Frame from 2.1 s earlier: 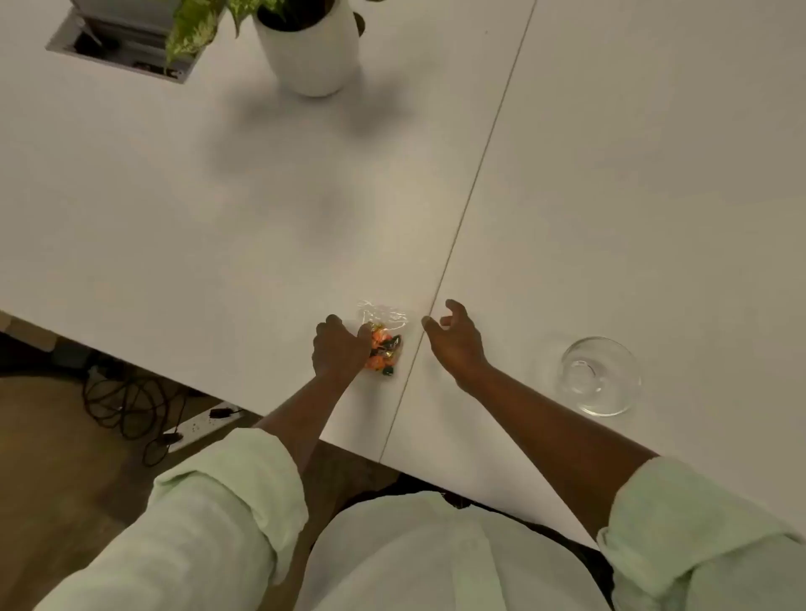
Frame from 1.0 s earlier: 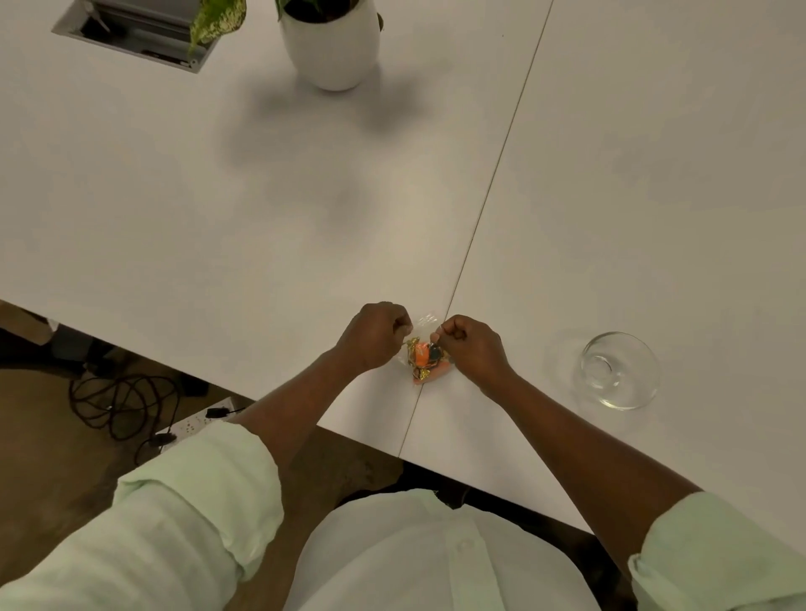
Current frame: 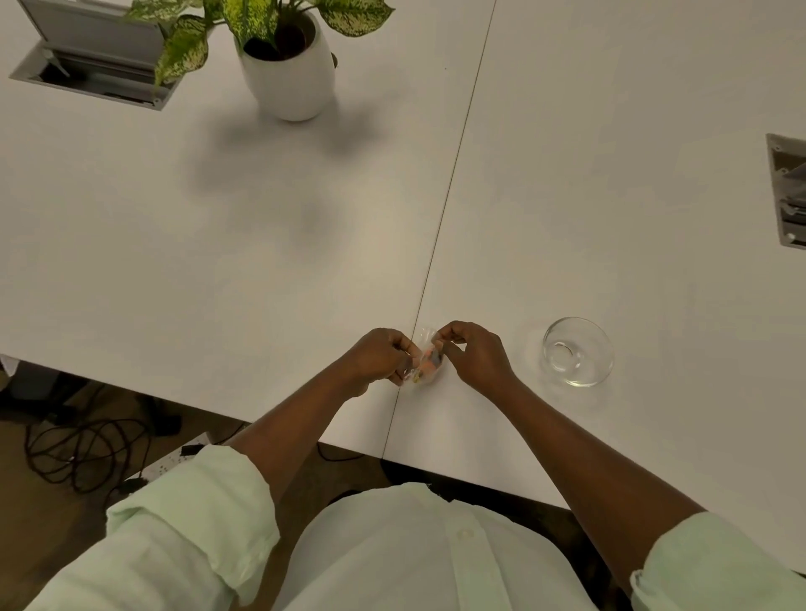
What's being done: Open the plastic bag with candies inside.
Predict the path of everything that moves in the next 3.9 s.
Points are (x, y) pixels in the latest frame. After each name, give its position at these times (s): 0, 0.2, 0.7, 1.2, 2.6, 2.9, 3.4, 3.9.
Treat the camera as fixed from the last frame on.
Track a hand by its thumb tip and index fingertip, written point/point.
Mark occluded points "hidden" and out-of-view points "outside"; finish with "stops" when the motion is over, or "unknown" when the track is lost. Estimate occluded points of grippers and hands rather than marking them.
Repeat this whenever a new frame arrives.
left hand: (408, 366)/(414, 363) (414, 363)/(415, 365) (433, 367)/(420, 365) (423, 367)/(423, 360) (428, 347)/(420, 354) (421, 350)/(413, 354) (418, 345)/(406, 350) (407, 342)/(408, 345)
right hand: (442, 343)/(437, 342) (440, 341)/(441, 334) (429, 348)/(433, 360) (421, 343)/(430, 356) (433, 348)/(433, 352) (436, 348)/(435, 354) (442, 348)/(441, 353) (447, 344)/(450, 352)

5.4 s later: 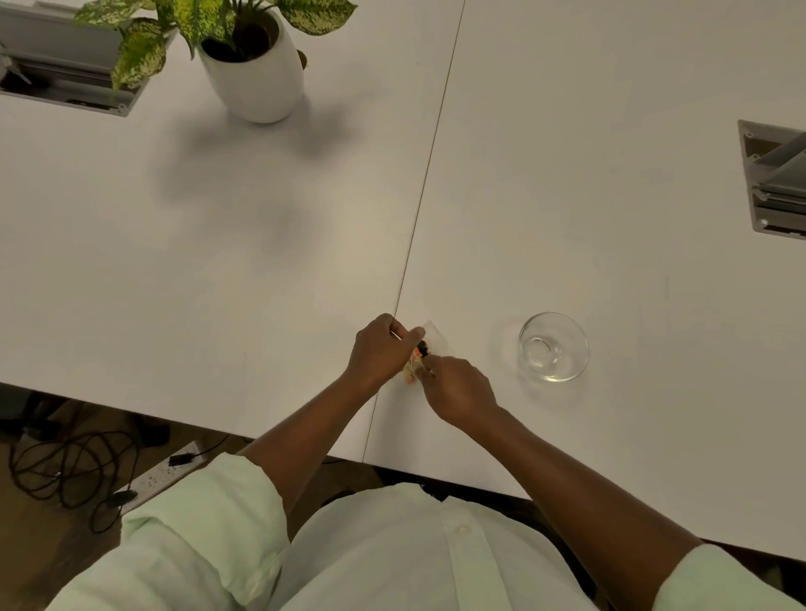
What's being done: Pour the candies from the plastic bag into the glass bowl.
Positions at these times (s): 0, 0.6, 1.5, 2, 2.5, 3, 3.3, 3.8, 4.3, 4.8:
clear plastic bag: (423, 352) (464, 367) (543, 361) (542, 359) (543, 366) (544, 369) (546, 369) (545, 369) (534, 348) (470, 353)
bunch of orange wrapped candies: (417, 359) (451, 376) (526, 357) (535, 353) (545, 355) (549, 350) stops
left hand: (419, 328)/(403, 339) (436, 362)/(450, 369) (499, 352)/(509, 357) (491, 352)/(503, 353) (494, 357)/(502, 358) (492, 363)/(503, 361) (496, 361)/(505, 360) (503, 351)/(509, 356) (521, 356)/(506, 370) (460, 381)/(454, 382)
right hand: (423, 365)/(425, 370) (495, 339)/(481, 358) (588, 350)/(574, 364) (587, 352)/(577, 365) (590, 361)/(578, 371) (592, 364)/(579, 374) (592, 366)/(580, 376) (590, 359)/(579, 371) (573, 362)/(573, 345) (511, 347)/(506, 348)

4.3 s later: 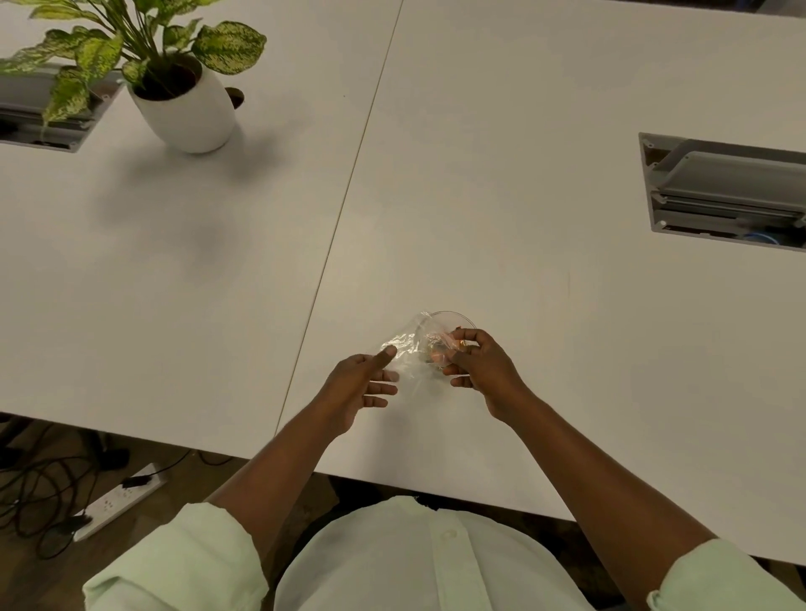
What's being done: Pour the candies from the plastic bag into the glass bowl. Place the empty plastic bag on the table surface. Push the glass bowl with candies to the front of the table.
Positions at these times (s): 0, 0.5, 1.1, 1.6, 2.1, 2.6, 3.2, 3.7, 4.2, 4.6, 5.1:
clear plastic bag: (416, 343) (356, 350) (252, 347) (234, 355) (240, 356) (240, 356) (240, 356) (240, 356) hidden hidden hidden
bunch of orange wrapped candies: (443, 346) (443, 346) (443, 346) (443, 346) (443, 346) (443, 346) (449, 349) (448, 331) (457, 249) (465, 184) (466, 159)
clear glass bowl: (446, 343) (446, 343) (446, 343) (446, 343) (446, 343) (446, 343) (447, 343) (446, 326) (456, 241) (464, 175) (466, 151)
left hand: (394, 349)/(391, 365) (341, 375)/(338, 377) (252, 386)/(257, 393) (235, 384)/(238, 397) (257, 384)/(256, 400) (353, 354)/(349, 372) (430, 334)/(417, 330) (420, 326)/(426, 313) (429, 241)/(431, 227) (440, 172)/(441, 165) (441, 150)/(444, 144)
right hand: (450, 354)/(452, 339) (393, 342)/(392, 344) (284, 326)/(285, 332) (263, 330)/(268, 331) (282, 320)/(298, 309) (408, 297)/(422, 283) (470, 325)/(474, 322) (477, 314)/(469, 314) (483, 236)/(479, 234) (493, 175)/(485, 176) (492, 153)/(486, 154)

